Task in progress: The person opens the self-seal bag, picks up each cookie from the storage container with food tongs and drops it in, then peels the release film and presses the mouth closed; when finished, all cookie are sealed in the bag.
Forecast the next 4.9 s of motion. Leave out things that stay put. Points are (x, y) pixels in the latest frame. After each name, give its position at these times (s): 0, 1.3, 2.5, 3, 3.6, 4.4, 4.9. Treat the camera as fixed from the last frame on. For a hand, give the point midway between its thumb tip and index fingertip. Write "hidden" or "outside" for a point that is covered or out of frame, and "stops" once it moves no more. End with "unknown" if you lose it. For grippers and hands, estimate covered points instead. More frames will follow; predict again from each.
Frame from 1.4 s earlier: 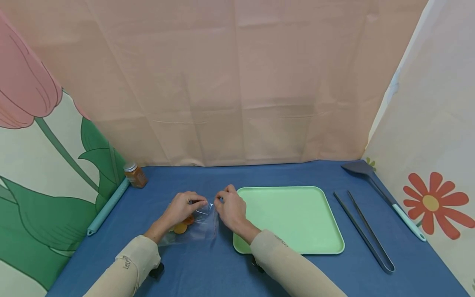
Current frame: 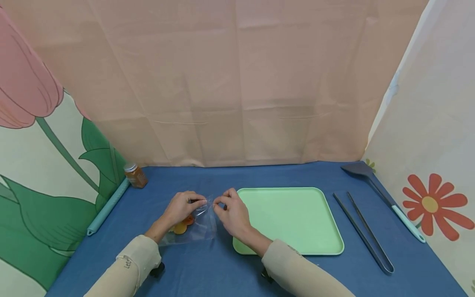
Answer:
thin clear release film strip: (212, 214) (210, 228) (216, 252) (250, 264) (334, 232) (346, 229) (341, 223)
right hand: (210, 205) (212, 233) (223, 269) (253, 261) (343, 210) (338, 202) (334, 200)

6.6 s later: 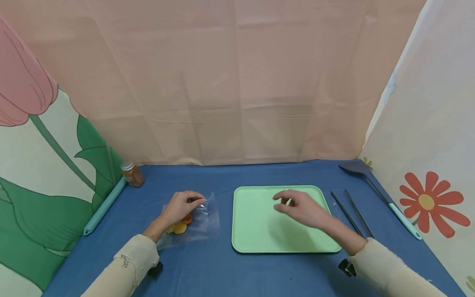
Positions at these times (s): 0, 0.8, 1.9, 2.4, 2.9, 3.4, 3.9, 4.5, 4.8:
clear plastic bag of cookies: (191, 224) (191, 223) (184, 221) (190, 203) (229, 200) (260, 187) (263, 182) stops
left hand: (202, 202) (200, 200) (196, 196) (175, 179) (200, 174) (227, 175) (235, 171) (234, 167) (234, 161)
right hand: (270, 205) (194, 255) (192, 233) (199, 214) (247, 187) (279, 175) (288, 175) (289, 170) (288, 163)

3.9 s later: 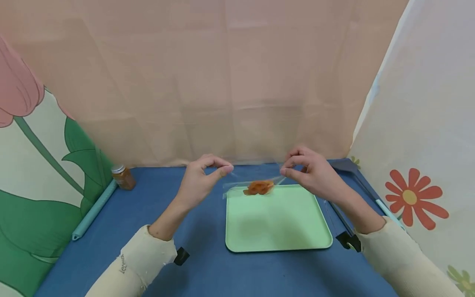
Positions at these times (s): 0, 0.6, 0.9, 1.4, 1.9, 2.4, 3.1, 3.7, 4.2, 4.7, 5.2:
left hand: (228, 171) (227, 166) (227, 161) (226, 159) (225, 156) (223, 154) (220, 157) (220, 160) (229, 154) (231, 163) (231, 163)
right hand: (280, 173) (280, 169) (279, 162) (280, 157) (280, 153) (282, 150) (283, 155) (285, 156) (281, 155) (281, 158) (282, 162)

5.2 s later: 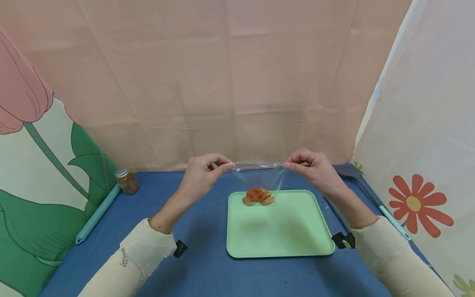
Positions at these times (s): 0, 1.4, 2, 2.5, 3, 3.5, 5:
clear plastic bag of cookies: (258, 184) (243, 193) (241, 195) (241, 194) (241, 192) stops
right hand: (281, 166) (242, 174) (238, 179) (239, 177) (243, 175) (249, 177) (264, 182)

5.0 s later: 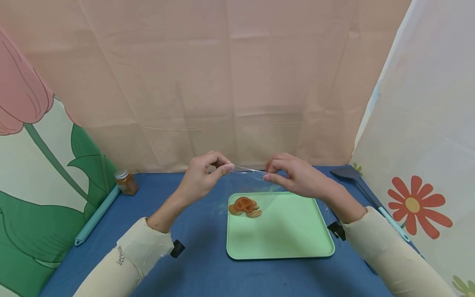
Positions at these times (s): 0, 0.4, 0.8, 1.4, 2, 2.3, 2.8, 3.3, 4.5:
clear plastic bag of cookies: (246, 194) (246, 193) (246, 194) (247, 190) (247, 190) (244, 191) (208, 211) (189, 240) (191, 223)
left hand: (229, 169) (228, 168) (226, 168) (223, 165) (218, 170) (212, 172) (176, 189) (159, 217) (174, 199)
right hand: (265, 183) (269, 181) (272, 181) (277, 178) (275, 173) (269, 174) (237, 200) (217, 222) (215, 199)

